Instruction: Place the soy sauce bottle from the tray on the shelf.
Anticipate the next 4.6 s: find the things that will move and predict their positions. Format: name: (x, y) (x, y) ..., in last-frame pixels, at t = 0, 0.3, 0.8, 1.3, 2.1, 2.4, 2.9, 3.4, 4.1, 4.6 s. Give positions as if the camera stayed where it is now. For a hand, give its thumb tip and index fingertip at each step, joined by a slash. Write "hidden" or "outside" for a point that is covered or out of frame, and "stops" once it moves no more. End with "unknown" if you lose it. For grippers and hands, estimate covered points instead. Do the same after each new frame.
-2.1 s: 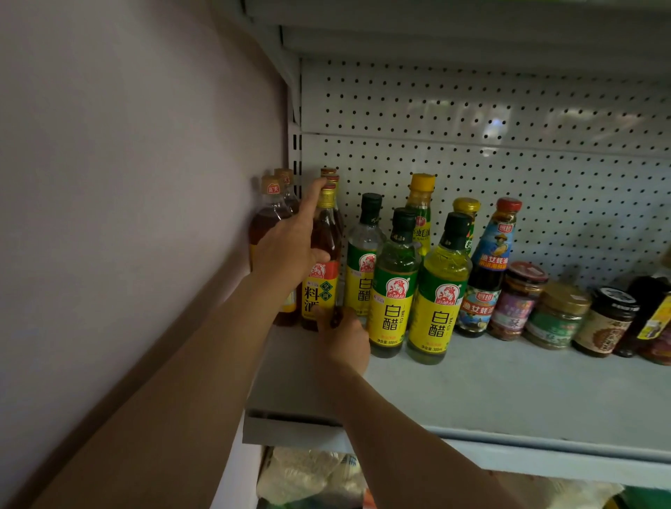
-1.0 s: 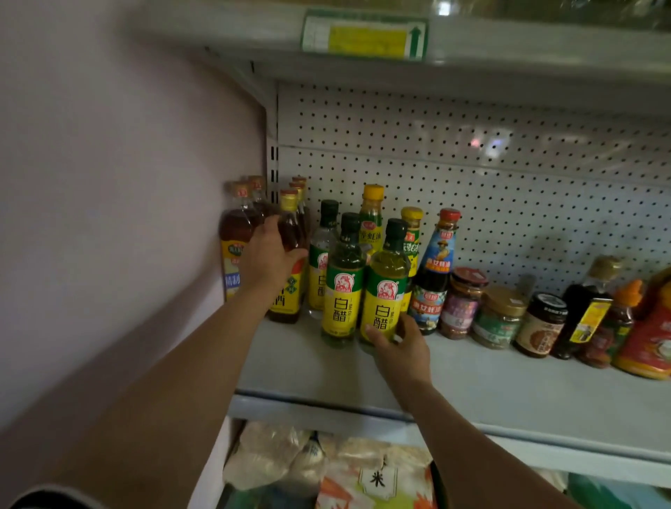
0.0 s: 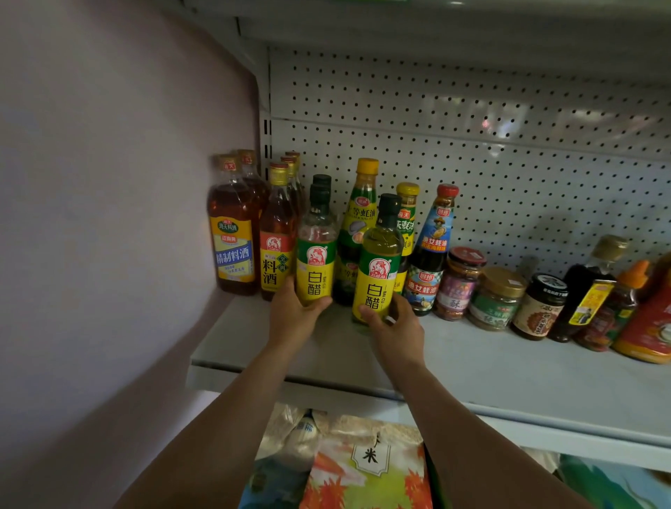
white vinegar bottle with green cap: (379, 267) (377, 266) (379, 266) (315, 274) (309, 266) (310, 260) (312, 252) stops
white vinegar bottle with green cap: (322, 182) (322, 182) (322, 182) (322, 182) (322, 182) (321, 175) (322, 171) (322, 167) (320, 168) hidden
left hand: (332, 300)/(308, 277) (327, 300)/(302, 284) (322, 296)/(294, 278) (324, 255)/(318, 187) (311, 265)/(310, 186) (316, 256)/(311, 181) (316, 246)/(313, 176) (316, 238)/(313, 173) (308, 250)/(285, 188) (290, 451)/(260, 370)
right hand: (363, 305)/(382, 294) (363, 305)/(382, 293) (363, 305)/(383, 293) (296, 321)/(326, 304) (300, 314)/(325, 292) (302, 305)/(326, 285) (304, 293)/(325, 283) (306, 288)/(329, 295) (330, 300)/(355, 286) (346, 446)/(355, 376)

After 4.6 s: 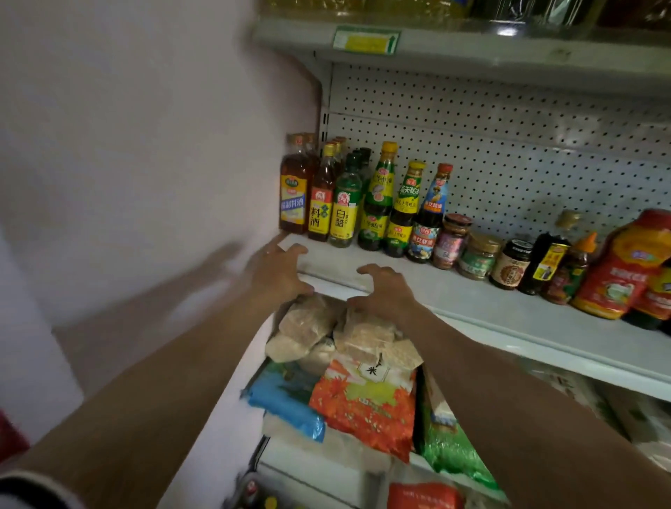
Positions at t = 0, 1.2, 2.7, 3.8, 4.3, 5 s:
tall yellow-capped oyster sauce bottle: hidden outside outside (359, 220) (366, 211) (371, 209)
tall yellow-capped oyster sauce bottle: hidden (294, 508) outside (426, 232) (422, 222) (424, 229)
left hand: (315, 291)/(304, 252) outside/(271, 497) outside/(279, 503) (389, 142)/(377, 154) (391, 158)/(380, 166) (391, 159)/(385, 157)
right hand: (346, 300)/(359, 271) (316, 502)/(324, 499) (309, 502)/(312, 504) (456, 159)/(448, 163) (444, 173)/(438, 174) (411, 255)/(422, 240)

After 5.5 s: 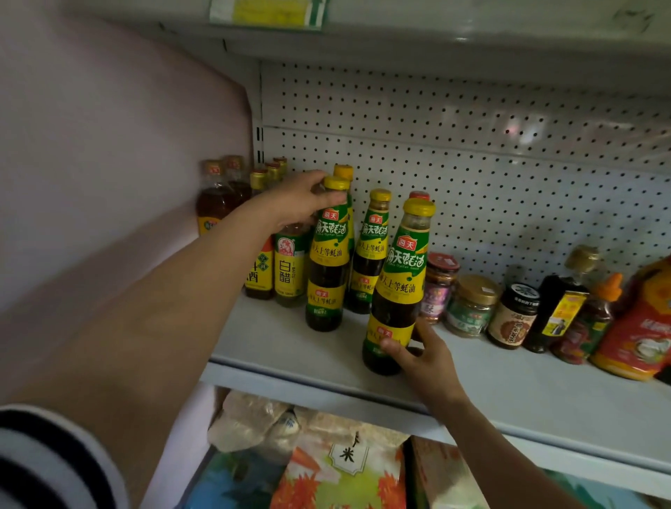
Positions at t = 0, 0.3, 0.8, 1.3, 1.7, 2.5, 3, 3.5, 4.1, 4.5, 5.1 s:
tall yellow-capped oyster sauce bottle: (328, 255) (330, 254) (309, 282) hidden hidden hidden hidden hidden hidden hidden hidden
tall yellow-capped oyster sauce bottle: (398, 289) (400, 287) (331, 287) (314, 280) (321, 274) (326, 253) (330, 247) stops
left hand: (344, 197)/(342, 187) (347, 198)/(336, 184) (339, 255)/(352, 193) (309, 276)/(325, 189) (317, 267)/(333, 185) (325, 245)/(334, 176) (332, 239)/(335, 170) (332, 229)/(334, 164) (296, 294)/(280, 241) (223, 445)/(201, 388) outside
right hand: (384, 342)/(395, 314) (382, 340)/(400, 316) (319, 338)/(338, 321) (298, 335)/(328, 315) (305, 326)/(333, 311) (313, 301)/(334, 288) (315, 293)/(333, 283) (320, 292)/(331, 296) (336, 334)/(365, 303) (276, 442)/(291, 384) outside

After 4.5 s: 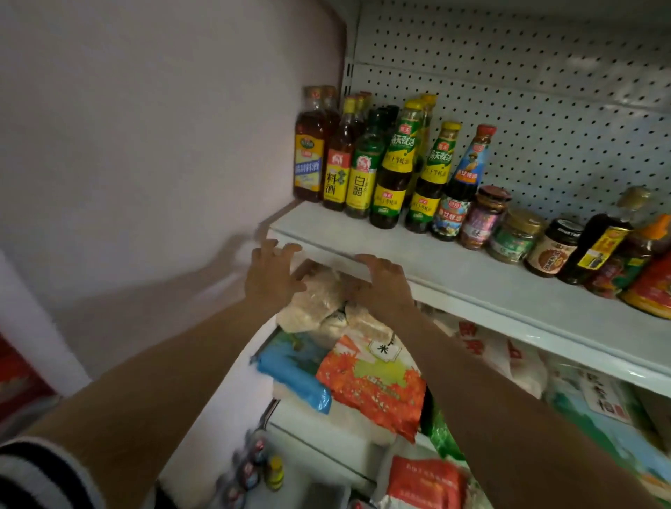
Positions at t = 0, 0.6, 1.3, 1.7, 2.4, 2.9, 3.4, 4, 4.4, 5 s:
small yellow-capped oyster sauce bottle: (274, 472) (274, 472) (274, 472) (273, 466) (286, 461) (332, 358) (464, 208) (490, 210) (494, 216) (493, 220)
red-capped sauce bottle with blue label: (233, 495) (233, 495) (233, 495) (237, 491) (248, 469) (280, 354) (374, 197) (405, 186) (408, 189) (447, 196)
left hand: (307, 286)/(295, 249) (250, 418)/(238, 390) (246, 482)/(228, 476) (241, 494)/(233, 486) (252, 460)/(245, 455) (306, 301)/(295, 302) (422, 106)/(395, 131) (448, 134)/(425, 142) (428, 185)/(416, 165) (454, 233)/(435, 202)
right hand: (344, 289)/(357, 258) (290, 415)/(294, 388) (275, 462)/(281, 448) (274, 469)/(276, 454) (286, 454)/(288, 446) (344, 321)/(347, 325) (506, 133)/(501, 144) (514, 160)/(513, 160) (489, 217)/(498, 208) (470, 259)/(486, 242)

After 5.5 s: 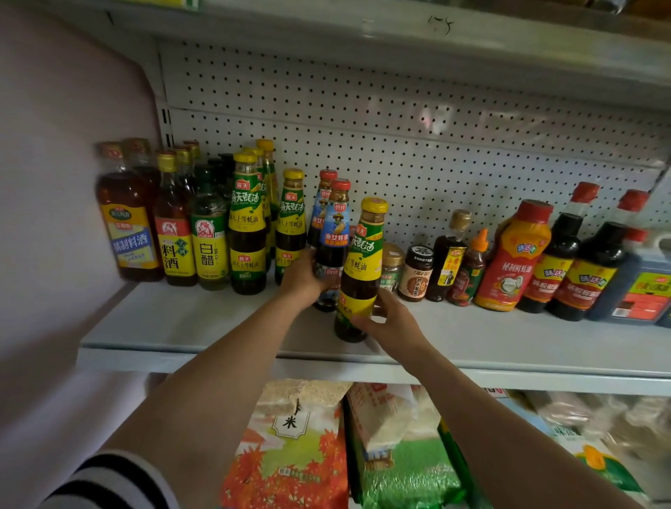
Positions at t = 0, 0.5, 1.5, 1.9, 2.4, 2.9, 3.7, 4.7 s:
small yellow-capped oyster sauce bottle: (361, 271) (302, 264) (286, 245) (286, 238) stops
left hand: (346, 277)/(326, 251) (305, 292)/(290, 252) (293, 289)/(273, 275) (291, 282)/(272, 279) (283, 279)/(266, 280) (284, 278)/(269, 280) (285, 288)/(265, 284) outside
right hand: (350, 318)/(362, 291) (300, 312)/(310, 302) (329, 294)/(346, 276) (321, 291)/(341, 277) (320, 289)/(339, 278) (318, 288)/(338, 278) (324, 307)/(351, 290) outside/(147, 493)

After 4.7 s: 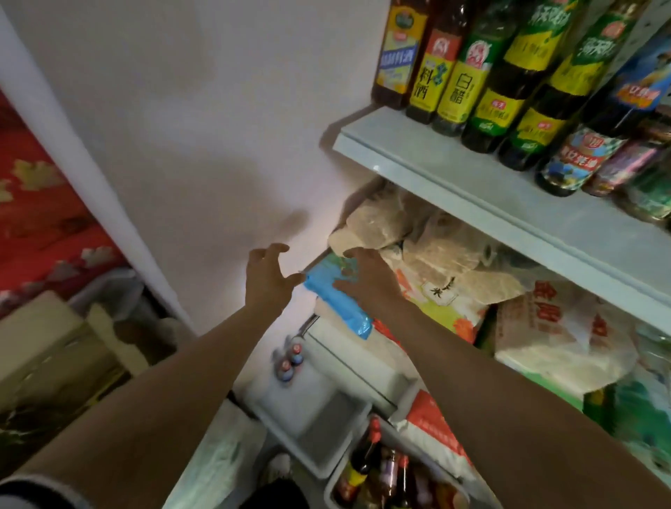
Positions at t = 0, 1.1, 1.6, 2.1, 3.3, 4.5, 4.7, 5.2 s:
red-capped sauce bottle with blue label: (285, 369) (285, 369) (286, 366) (290, 370) (564, 86) (572, 108) (573, 110) (583, 120)
red-capped sauce bottle with blue label: (296, 354) (296, 354) (299, 352) (320, 366) outside outside outside outside
left hand: (303, 278)/(286, 252) (290, 361)/(283, 358) (290, 368)/(287, 361) (292, 340)/(287, 343) outside (595, 108)/(589, 82) (582, 135)/(572, 103) (558, 188)/(557, 133)
right hand: (335, 283)/(346, 256) (298, 349)/(301, 341) (298, 356)/(298, 350) (325, 351)/(328, 347) outside outside outside (641, 203)/outside

